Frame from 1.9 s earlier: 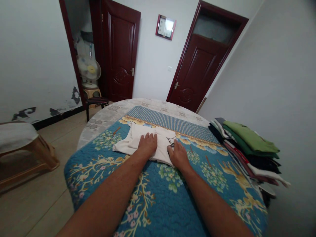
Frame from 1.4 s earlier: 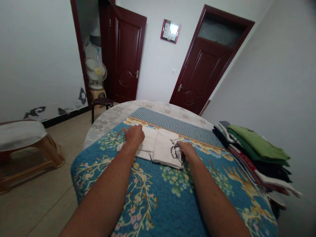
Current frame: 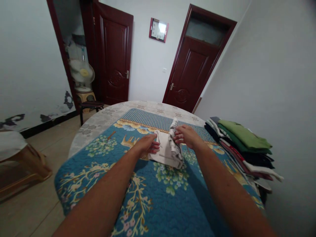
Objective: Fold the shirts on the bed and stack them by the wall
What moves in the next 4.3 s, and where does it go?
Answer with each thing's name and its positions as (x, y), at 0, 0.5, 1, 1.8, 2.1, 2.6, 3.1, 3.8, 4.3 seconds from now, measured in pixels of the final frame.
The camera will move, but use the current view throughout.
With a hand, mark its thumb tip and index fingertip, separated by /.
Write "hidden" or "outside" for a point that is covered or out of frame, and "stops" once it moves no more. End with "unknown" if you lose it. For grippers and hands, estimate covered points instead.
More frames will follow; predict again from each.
white printed T-shirt: (168, 147) (161, 146) (163, 145) stops
left hand: (157, 135)/(159, 138) (154, 142)/(155, 136) (160, 144)/(162, 139) (163, 149)/(162, 139) (161, 149)/(161, 140) (160, 149)/(158, 140) (153, 155)/(147, 150) (175, 140)/(176, 138) (167, 127)/(164, 131)
right hand: (176, 129)/(177, 130) (164, 145)/(166, 138) (164, 147)/(168, 139) (165, 132)/(168, 135) (165, 136)/(169, 133) (164, 156)/(170, 144) (165, 159)/(171, 147) (163, 166)/(170, 150) (163, 166)/(169, 149)

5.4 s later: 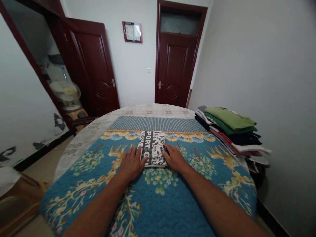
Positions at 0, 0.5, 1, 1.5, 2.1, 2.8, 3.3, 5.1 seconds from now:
white printed T-shirt: (152, 148) (152, 150) (151, 150) (150, 149) (158, 150) (153, 156) (155, 156) (146, 150)
left hand: (146, 158)/(140, 148) (137, 153)/(138, 147) (132, 156)/(138, 148) (143, 151)/(139, 142) (151, 162)/(159, 158) (141, 145)/(144, 144) (145, 153)/(142, 144) (101, 143)/(100, 142)
right hand: (163, 152)/(163, 145) (164, 150)/(162, 143) (168, 154)/(162, 142) (164, 151)/(160, 141) (158, 155)/(165, 138) (164, 147)/(161, 144) (174, 142)/(174, 149) (181, 141)/(180, 143)

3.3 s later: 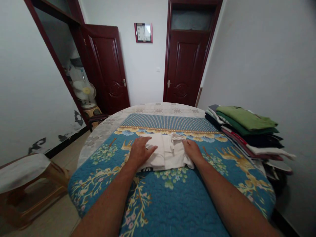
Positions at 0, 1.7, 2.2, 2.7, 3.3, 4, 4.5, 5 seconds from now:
white printed T-shirt: (164, 151) (155, 146) (159, 144) (157, 146) (159, 148) (153, 148) (154, 149) (161, 148)
left hand: (155, 148)/(152, 139) (115, 136)/(114, 135) unknown
right hand: (183, 140)/(182, 146) (190, 139)/(189, 141) (210, 133)/(212, 135) unknown

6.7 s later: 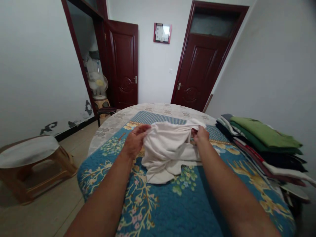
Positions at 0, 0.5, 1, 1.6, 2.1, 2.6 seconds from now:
white printed T-shirt: (168, 146) (189, 148) (190, 147) (186, 147) (187, 145) hidden
left hand: (149, 136)/(149, 132) (173, 156)/(170, 149) (165, 151)/(165, 150) (176, 165)/(174, 165) (172, 153)/(173, 154) unknown

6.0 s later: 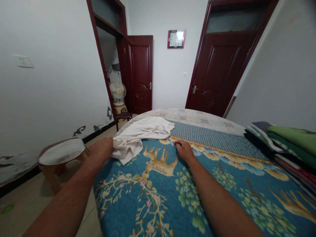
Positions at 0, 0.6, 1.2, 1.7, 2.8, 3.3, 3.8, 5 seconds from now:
white printed T-shirt: (141, 134) (136, 132) (134, 130) (131, 127) hidden (129, 136) stops
light green T-shirt: (297, 138) (297, 138) (297, 138) (297, 138) (297, 138) (297, 138) (314, 142) (190, 157)
left hand: (114, 147)/(114, 147) (160, 135)/(164, 126) (163, 128)/(162, 128) (153, 119)/(152, 117) unknown
right hand: (178, 145)/(173, 144) (195, 163)/(190, 160) (198, 160)/(195, 161) (198, 160)/(194, 161) (200, 162)/(196, 163) (209, 160)/(204, 159) outside (213, 157)/(209, 155)

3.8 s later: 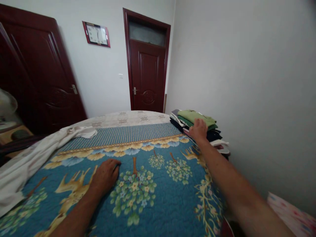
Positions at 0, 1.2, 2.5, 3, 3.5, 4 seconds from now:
light green T-shirt: (197, 117) (137, 160) (150, 154) (146, 154) (144, 157) (141, 158)
left hand: (118, 167)/(121, 165) (116, 160)/(123, 158) (129, 172)/(131, 167) (117, 168)/(120, 166) (93, 168)/(97, 171) (100, 169)/(96, 157)
right hand: (193, 127)/(194, 120) (144, 153)/(143, 152) (163, 146)/(165, 141) unknown

